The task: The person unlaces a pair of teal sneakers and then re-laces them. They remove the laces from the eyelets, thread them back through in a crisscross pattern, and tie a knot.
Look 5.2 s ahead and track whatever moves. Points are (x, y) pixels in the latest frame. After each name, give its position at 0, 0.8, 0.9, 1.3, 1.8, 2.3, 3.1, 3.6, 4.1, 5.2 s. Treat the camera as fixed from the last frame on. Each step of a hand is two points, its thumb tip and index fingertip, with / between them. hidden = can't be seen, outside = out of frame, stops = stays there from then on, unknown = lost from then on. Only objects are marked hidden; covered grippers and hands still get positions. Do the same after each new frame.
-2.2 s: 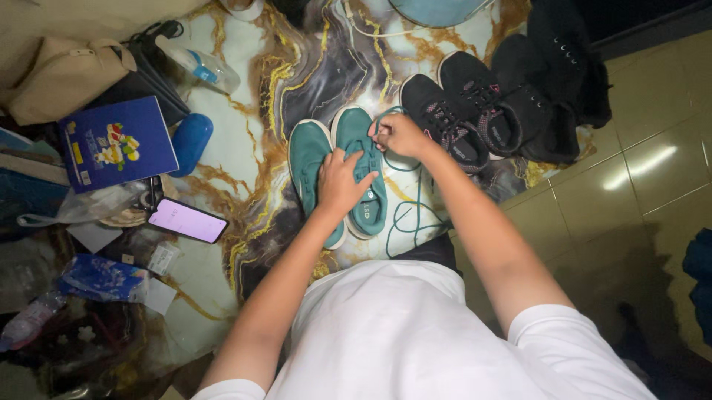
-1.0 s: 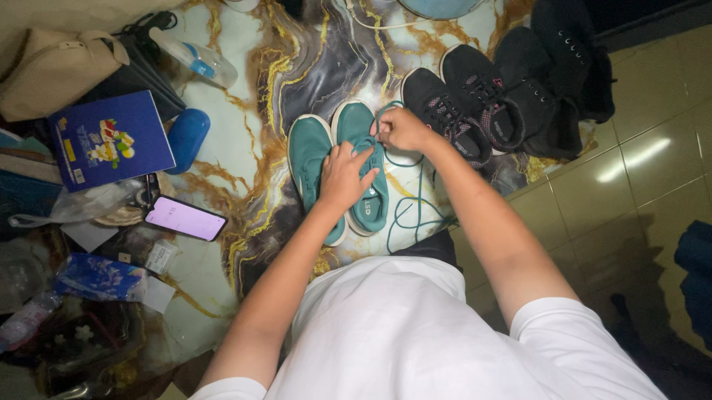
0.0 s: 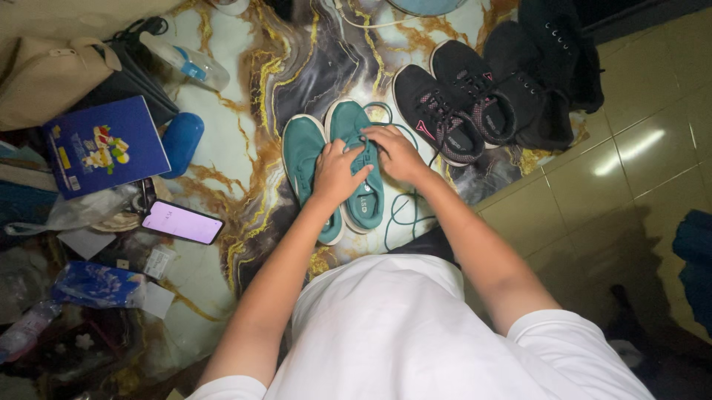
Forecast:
teal shoelace: (385, 123) (385, 126) (386, 126) (386, 129) (401, 176) (458, 193) (430, 196) (401, 253) (385, 243) (371, 183)
left hand: (371, 168)/(364, 147) (370, 172)/(363, 146) (370, 172)/(364, 147) (358, 171)/(353, 153) (333, 179)/(340, 176) (352, 215)/(359, 210) (434, 288)/(442, 295) (425, 289)/(436, 288) (403, 287)/(410, 285) (347, 140)/(338, 146)
right hand: (384, 151)/(366, 137) (374, 158)/(375, 151) (374, 159)/(375, 153) (378, 170)/(379, 161) (445, 249)/(449, 253) (543, 258)/(537, 259) (489, 286)/(482, 289) (452, 333)/(454, 335) (445, 297)/(441, 301) (385, 215)/(384, 214)

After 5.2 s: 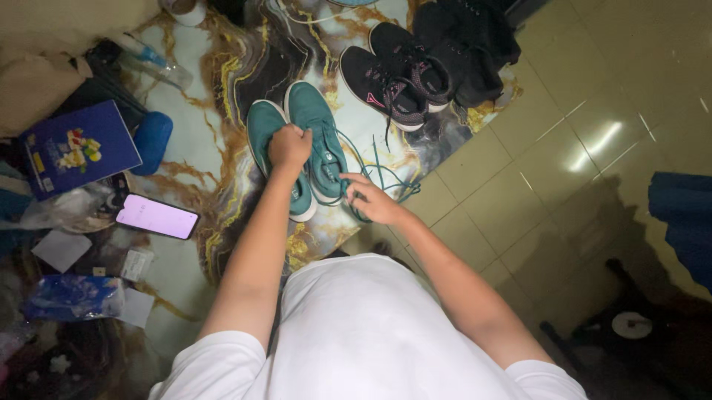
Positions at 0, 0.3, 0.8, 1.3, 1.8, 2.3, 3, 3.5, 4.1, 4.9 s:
teal shoelace: (338, 172) (343, 169) (340, 168) (338, 169) (338, 179) (322, 214) (393, 252) (438, 257) (431, 238) (369, 186)
teal sneaker: (317, 140) (317, 140) (317, 140) (317, 140) (317, 140) (317, 140) (317, 140) (317, 140) (317, 140) (353, 171)
left hand: (309, 131)/(302, 138) (321, 132)/(310, 136) (316, 139)/(316, 146) (309, 138)/(318, 142) (300, 171)/(303, 169) (319, 281)/(316, 280) (435, 298)/(439, 293) (482, 307)/(481, 305) (392, 253)/(399, 252) (342, 171)/(328, 160)
right hand: (355, 203)/(353, 201) (362, 201)/(359, 200) (358, 202)/(357, 200) (360, 200)/(358, 198) (372, 205)/(371, 204) (378, 290)/(380, 289) (464, 315)/(456, 308) (508, 317)/(501, 311) (493, 291)/(492, 292) (387, 224)/(386, 220)

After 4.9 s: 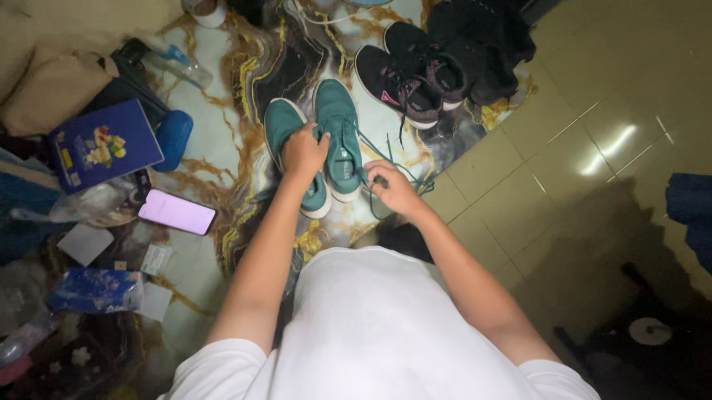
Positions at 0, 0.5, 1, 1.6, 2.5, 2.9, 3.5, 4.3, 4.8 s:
teal shoelace: (354, 150) (355, 136) (350, 142) (349, 139) (345, 149) (362, 174) (404, 224) (437, 231) (433, 228)
teal sneaker: (338, 138) (336, 140) (334, 143) (334, 141) (352, 155) stops
left hand: (326, 135)/(313, 126) (333, 131)/(318, 127) (339, 141)/(319, 120) (338, 141)/(320, 119) (304, 140)/(308, 131) (335, 224)/(333, 229) (463, 261)/(472, 271) (494, 271)/(496, 280) (491, 266)/(492, 275)
right hand: (372, 189)/(371, 183) (366, 173)/(367, 169) (363, 157)/(361, 155) (364, 159)/(365, 157) (370, 176)/(370, 175) (398, 211)/(398, 207) (483, 264)/(477, 264) (513, 287)/(506, 281) (513, 285)/(505, 279)

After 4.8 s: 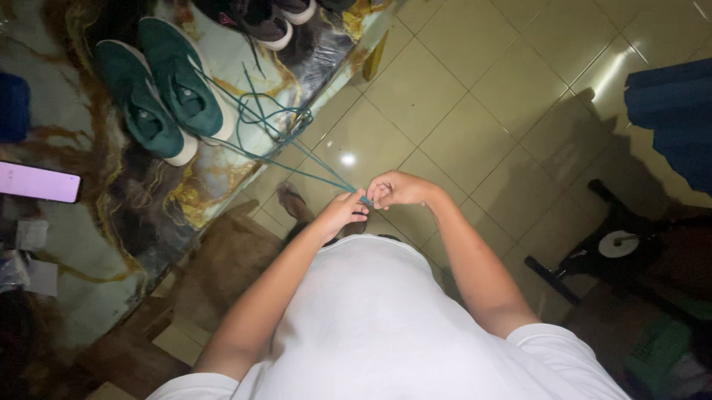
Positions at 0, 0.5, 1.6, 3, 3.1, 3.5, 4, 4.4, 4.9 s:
teal shoelace: (284, 153) (249, 118) (182, 63) (272, 134) (277, 144) (295, 165) (309, 171) (307, 163) (272, 141)
teal sneaker: (186, 81) (186, 81) (168, 67) (203, 75) stops
left hand: (359, 191)/(367, 201) (240, 151)/(257, 152) (164, 64)/(143, 37) (306, 174)/(310, 180) (323, 189)/(319, 196) (365, 211)/(368, 214) (380, 211)/(380, 214) (383, 215)/(384, 217) (337, 197)/(341, 201)
right hand: (377, 208)/(370, 202) (336, 148)/(315, 130) (193, 60)/(196, 63) (345, 163)/(337, 164) (365, 177)/(356, 179) (403, 201)/(394, 201) (391, 209)/(387, 207) (395, 216)/(395, 214) (380, 184)/(368, 173)

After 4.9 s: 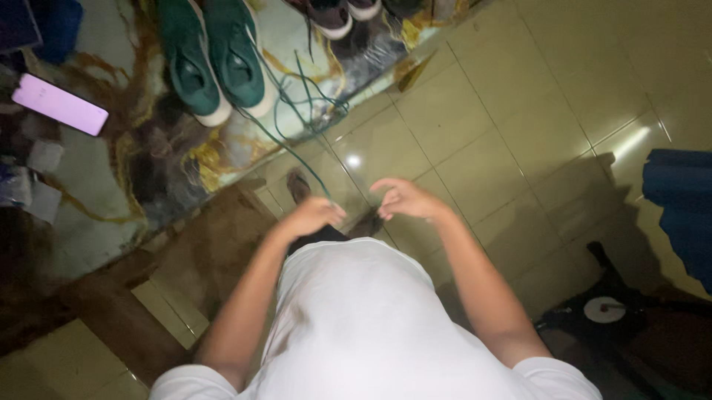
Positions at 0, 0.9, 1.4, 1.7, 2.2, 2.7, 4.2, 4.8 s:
teal shoelace: (289, 139) (265, 46) (246, 38) (241, 36) (239, 36) (242, 40) (250, 49) (263, 48)
teal sneaker: (236, 51) (236, 51) (249, 47) (247, 43) (248, 40) (250, 42) (258, 54) (263, 57)
left hand: (337, 210)/(341, 214) (233, 60)/(235, 57) (248, 63)/(249, 46) (239, 62)/(241, 45) (238, 58)/(240, 44) (247, 51)/(243, 52) (255, 69)/(256, 72) (271, 73)/(265, 76)
right hand: (384, 209)/(374, 195) (297, 92)/(295, 89) (262, 39)/(259, 37) (256, 39)/(250, 38) (256, 39)/(250, 37) (256, 41)/(251, 37) (254, 50)/(250, 44) (271, 49)/(265, 32)

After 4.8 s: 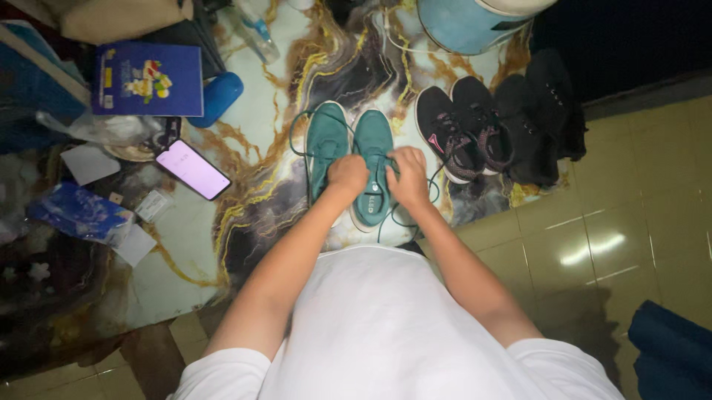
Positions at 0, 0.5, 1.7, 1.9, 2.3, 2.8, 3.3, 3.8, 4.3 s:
teal shoelace: (373, 157) (326, 159) (241, 158) (235, 165) (248, 184) (232, 172) (226, 171) (252, 142) (299, 154)
teal sneaker: (373, 168) (359, 165) (357, 165) (359, 164) (363, 166) (356, 167) (347, 168) stops
left hand: (366, 172)/(358, 172) (283, 198)/(284, 204) (85, 181)/(103, 186) (76, 194)/(91, 200) (88, 214)/(97, 224) (76, 193)/(92, 200) (46, 190)/(66, 194) (88, 113)/(112, 118) (310, 161)/(324, 161)
right hand: (389, 169)/(390, 156) (400, 181)/(401, 172) (364, 184)/(379, 161) (369, 180)/(381, 157) (377, 184)/(386, 161) (333, 167)/(338, 157) (317, 234)/(319, 231) (284, 243)/(276, 235) (386, 166)/(383, 164)

